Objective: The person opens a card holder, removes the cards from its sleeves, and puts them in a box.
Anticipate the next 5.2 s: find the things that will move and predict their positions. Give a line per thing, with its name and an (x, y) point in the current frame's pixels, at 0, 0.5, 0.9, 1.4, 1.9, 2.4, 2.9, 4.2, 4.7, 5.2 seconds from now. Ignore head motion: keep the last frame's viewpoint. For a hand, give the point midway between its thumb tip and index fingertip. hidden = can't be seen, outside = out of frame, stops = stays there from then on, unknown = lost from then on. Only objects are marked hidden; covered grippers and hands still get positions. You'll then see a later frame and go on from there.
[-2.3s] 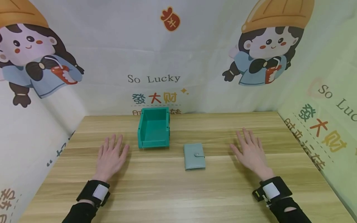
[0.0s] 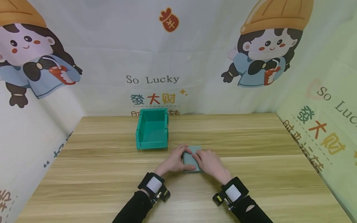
pale blue-green card holder: (192, 159) (193, 160) (195, 161) (199, 164) (201, 168) (201, 169) (201, 170) (191, 175) (187, 177) (187, 178)
left hand: (187, 157) (188, 157) (190, 158) (193, 161) (194, 159) (195, 161) (195, 161) (177, 158) (169, 160) (177, 170)
right hand: (190, 155) (192, 155) (194, 156) (205, 158) (213, 162) (209, 159) (200, 157) (196, 162) stops

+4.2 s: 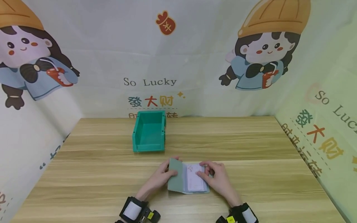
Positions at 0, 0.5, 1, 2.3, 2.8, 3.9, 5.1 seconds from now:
pale pink patterned card: (194, 177) (194, 177) (194, 177) (191, 180) (191, 180) (188, 180) (170, 176)
left hand: (174, 160) (166, 163) (173, 173) (179, 171) (180, 171) (177, 169) (163, 168)

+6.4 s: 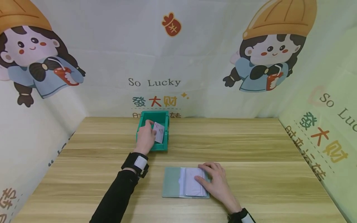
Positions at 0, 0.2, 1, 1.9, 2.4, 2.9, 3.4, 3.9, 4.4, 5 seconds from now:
pale blue-green card holder: (186, 183) (186, 183) (186, 183) (186, 183) (186, 183) (185, 183) (186, 184) (186, 183) (178, 181) (179, 182)
left hand: (152, 126) (154, 128) (155, 137) (173, 160) (179, 172) (183, 173) (183, 171) (173, 171) (163, 165) (175, 172)

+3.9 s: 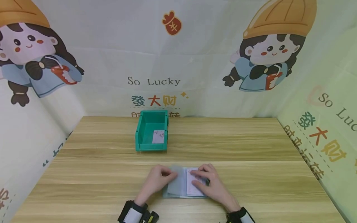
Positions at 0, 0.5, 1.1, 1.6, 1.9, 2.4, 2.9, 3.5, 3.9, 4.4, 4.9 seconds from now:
pale blue-green card holder: (186, 183) (178, 181) stops
pale pink patterned card: (195, 181) (195, 181) (186, 180) (185, 180) (184, 179) (184, 179) (183, 179) stops
left hand: (173, 171) (162, 165) (175, 172) stops

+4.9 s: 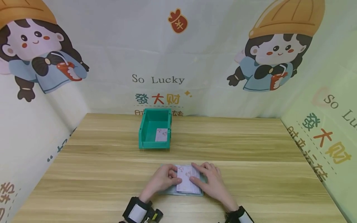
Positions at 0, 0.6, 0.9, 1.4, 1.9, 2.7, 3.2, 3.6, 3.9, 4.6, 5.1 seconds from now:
pale pink patterned card: (185, 178) (179, 178) (172, 176) (162, 154) (159, 137) (162, 132) stops
left hand: (175, 171) (170, 169) (164, 165) (154, 148) (151, 134) (155, 129) (158, 131) (158, 135) (158, 137) (165, 136) (182, 171)

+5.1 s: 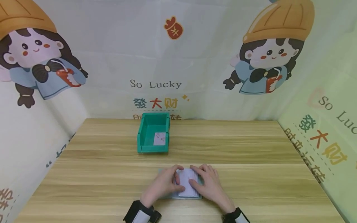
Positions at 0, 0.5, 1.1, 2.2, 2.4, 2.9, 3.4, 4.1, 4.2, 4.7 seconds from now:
left hand: (180, 174) (179, 173) (176, 163) (166, 170) (169, 172) (176, 173) stops

